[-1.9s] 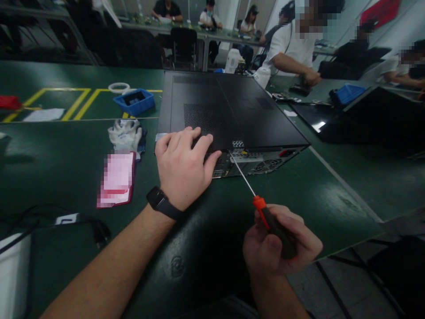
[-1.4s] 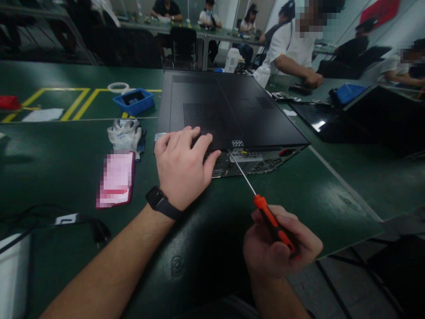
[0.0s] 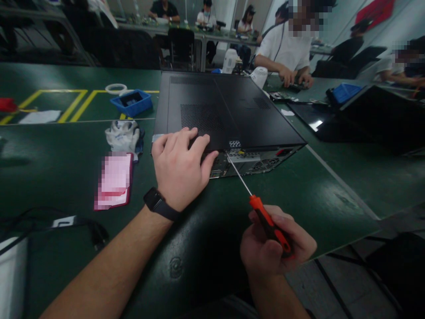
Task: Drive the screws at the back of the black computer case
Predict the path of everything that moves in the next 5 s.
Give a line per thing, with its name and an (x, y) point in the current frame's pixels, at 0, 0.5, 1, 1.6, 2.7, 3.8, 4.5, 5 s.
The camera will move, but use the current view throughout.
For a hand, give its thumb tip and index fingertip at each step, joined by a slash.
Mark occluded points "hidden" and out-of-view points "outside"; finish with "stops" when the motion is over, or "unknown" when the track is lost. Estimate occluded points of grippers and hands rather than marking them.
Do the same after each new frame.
red and black screwdriver: (257, 205) (258, 205) (259, 204) (257, 205) (258, 206) (253, 206) (245, 208) (241, 209)
right hand: (268, 237)/(282, 219) (268, 235)/(282, 219) (270, 230)/(284, 219) (267, 230)/(283, 220) (266, 232)/(280, 221) (262, 237)/(268, 222) (246, 239)/(251, 223) (239, 239)/(242, 218)

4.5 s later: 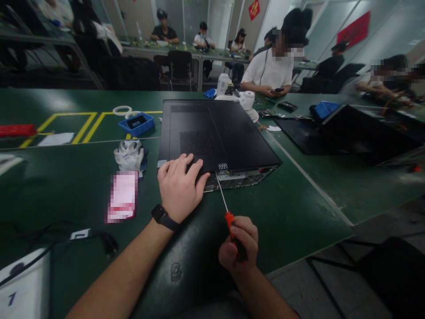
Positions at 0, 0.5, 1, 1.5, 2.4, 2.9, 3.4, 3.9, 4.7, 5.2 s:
left hand: (205, 174)/(203, 163) (206, 174)/(203, 162) (205, 182)/(204, 161) (225, 216)/(220, 226) (227, 226)/(237, 240) (226, 227)/(239, 237) (227, 230)/(242, 238) (231, 235)/(241, 237) (229, 237)/(240, 235) (226, 231)/(240, 230)
right hand: (230, 243)/(233, 231) (225, 244)/(227, 227) (224, 244)/(227, 227) (225, 249)/(227, 225) (259, 145)/(257, 148) (242, 143)/(247, 153) stops

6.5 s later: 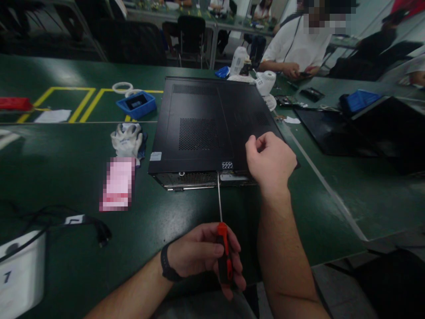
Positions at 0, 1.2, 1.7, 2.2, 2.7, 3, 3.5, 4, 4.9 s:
red and black screwdriver: (222, 231) (221, 231) (222, 230) (222, 231) (223, 231) (221, 231) (222, 231) (212, 228) (223, 230)
left hand: (221, 246)/(236, 247) (221, 244)/(236, 248) (222, 248)/(232, 245) (222, 245)/(231, 245) (224, 248)/(237, 247) (221, 247)/(231, 244) (222, 246)/(232, 247) (219, 225)/(220, 246) (223, 232)/(238, 246)

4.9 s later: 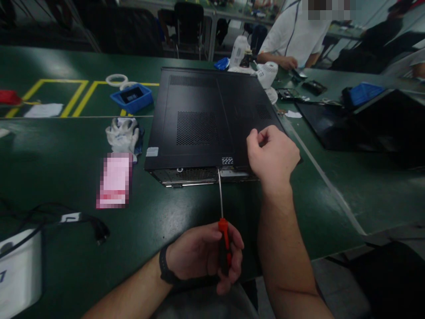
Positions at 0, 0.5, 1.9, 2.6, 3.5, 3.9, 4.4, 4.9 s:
left hand: (223, 229)/(239, 243) (223, 241)/(234, 245) (226, 246)/(239, 245) (222, 245)/(232, 245) (224, 242)/(236, 240) stops

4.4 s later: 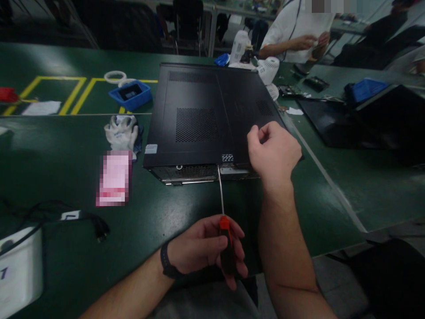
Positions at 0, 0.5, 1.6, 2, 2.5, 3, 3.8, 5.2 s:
left hand: (225, 240)/(239, 235) (225, 237)/(237, 239) (225, 240)/(238, 240) (226, 244)/(233, 239) (227, 244)/(237, 238) (228, 244)/(240, 241) (228, 245)/(235, 243) (226, 238)/(240, 238)

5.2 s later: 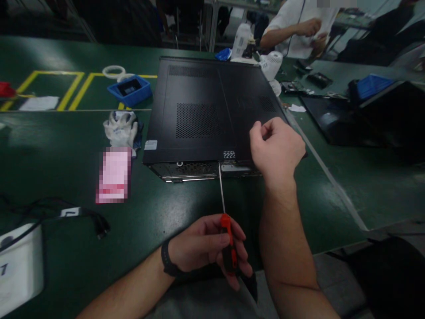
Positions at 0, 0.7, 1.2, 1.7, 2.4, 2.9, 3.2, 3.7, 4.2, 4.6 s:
left hand: (227, 235)/(241, 236) (228, 240)/(242, 239) (228, 240)/(233, 237) (228, 240)/(241, 238) (226, 241)/(241, 238) (231, 241)/(243, 236) (230, 241)/(242, 236) (226, 240)/(238, 234) (225, 239)/(244, 234) (227, 239)/(238, 233)

